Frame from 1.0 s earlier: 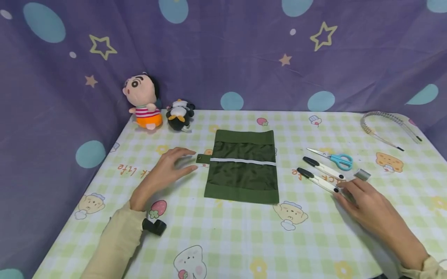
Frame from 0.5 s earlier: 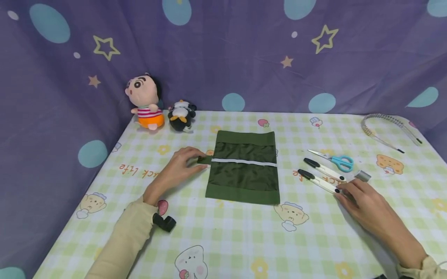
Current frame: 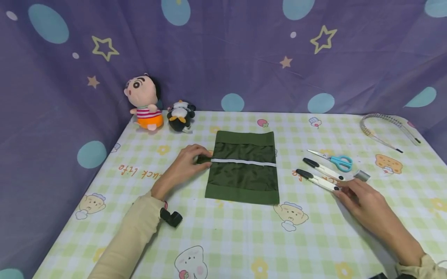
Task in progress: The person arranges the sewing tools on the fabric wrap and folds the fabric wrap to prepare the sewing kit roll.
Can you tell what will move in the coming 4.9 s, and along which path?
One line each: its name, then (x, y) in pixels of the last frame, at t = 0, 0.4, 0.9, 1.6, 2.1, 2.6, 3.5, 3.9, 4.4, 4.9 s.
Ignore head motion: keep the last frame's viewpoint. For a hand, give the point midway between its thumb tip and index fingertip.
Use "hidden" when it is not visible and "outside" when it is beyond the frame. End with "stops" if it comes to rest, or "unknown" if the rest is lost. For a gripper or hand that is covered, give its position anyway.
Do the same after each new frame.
white thread snips with black cap: (318, 180) (318, 177) (314, 173) (307, 164) (295, 158) (284, 154) (269, 148) (265, 148) (259, 148) (256, 147)
right hand: (331, 189) (331, 183) (329, 175) (322, 162) (307, 154) (296, 147) (279, 138) (274, 136) (267, 134) (261, 133)

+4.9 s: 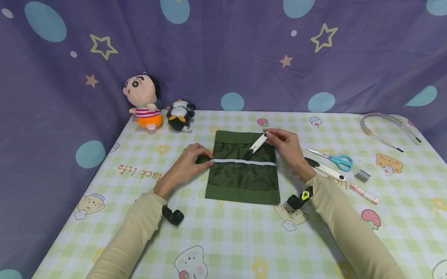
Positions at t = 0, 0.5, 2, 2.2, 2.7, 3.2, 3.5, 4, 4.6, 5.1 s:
white thread snips with black cap: (256, 146) (251, 147) (244, 153) (243, 156) (242, 160) (241, 164) (241, 165) stops
right hand: (261, 132) (254, 132) (241, 139) (240, 140) (238, 143) (237, 147) (237, 148) (236, 149) stops

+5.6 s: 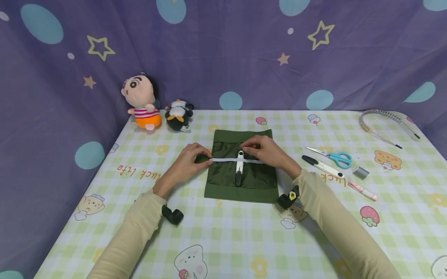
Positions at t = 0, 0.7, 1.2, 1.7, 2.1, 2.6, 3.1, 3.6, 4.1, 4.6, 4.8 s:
right hand: (237, 149) (260, 146) (282, 150) (307, 158) (324, 164) (336, 172) (337, 175) stops

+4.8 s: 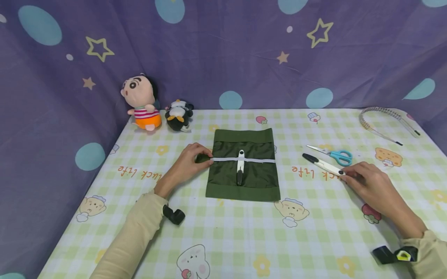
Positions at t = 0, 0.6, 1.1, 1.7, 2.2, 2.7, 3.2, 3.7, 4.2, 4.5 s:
white thread snips with black cap: (323, 164) (324, 163) (325, 162) (327, 159) (325, 156) (319, 152) (304, 146) (286, 142) (274, 141) (267, 140)
right hand: (338, 175) (340, 170) (339, 167) (342, 159) (339, 152) (333, 147) (318, 140) (299, 134) (286, 132) (278, 130)

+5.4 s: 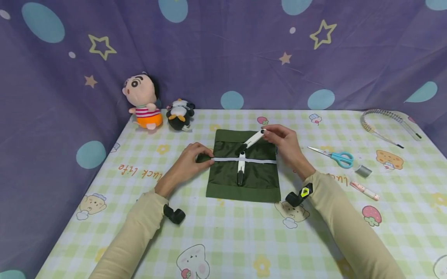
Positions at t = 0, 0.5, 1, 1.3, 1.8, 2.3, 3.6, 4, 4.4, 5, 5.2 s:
white thread snips with black cap: (251, 142) (247, 143) (243, 141) (241, 142) (238, 144) (236, 146) (233, 151) (232, 154) (231, 157) (231, 163) (231, 164)
right hand: (259, 130) (253, 129) (247, 127) (244, 128) (241, 129) (237, 131) (230, 136) (228, 138) (227, 141) (225, 146) (225, 147)

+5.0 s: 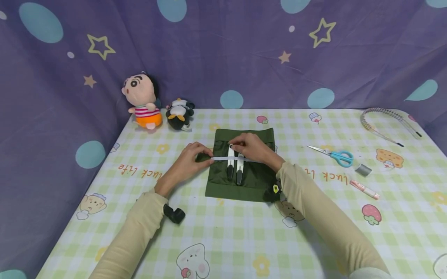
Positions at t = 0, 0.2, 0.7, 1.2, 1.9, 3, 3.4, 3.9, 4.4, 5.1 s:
right hand: (225, 145) (225, 147) (225, 149) (225, 149) (231, 146) (302, 137) (329, 141) (344, 150) (345, 155) (343, 156)

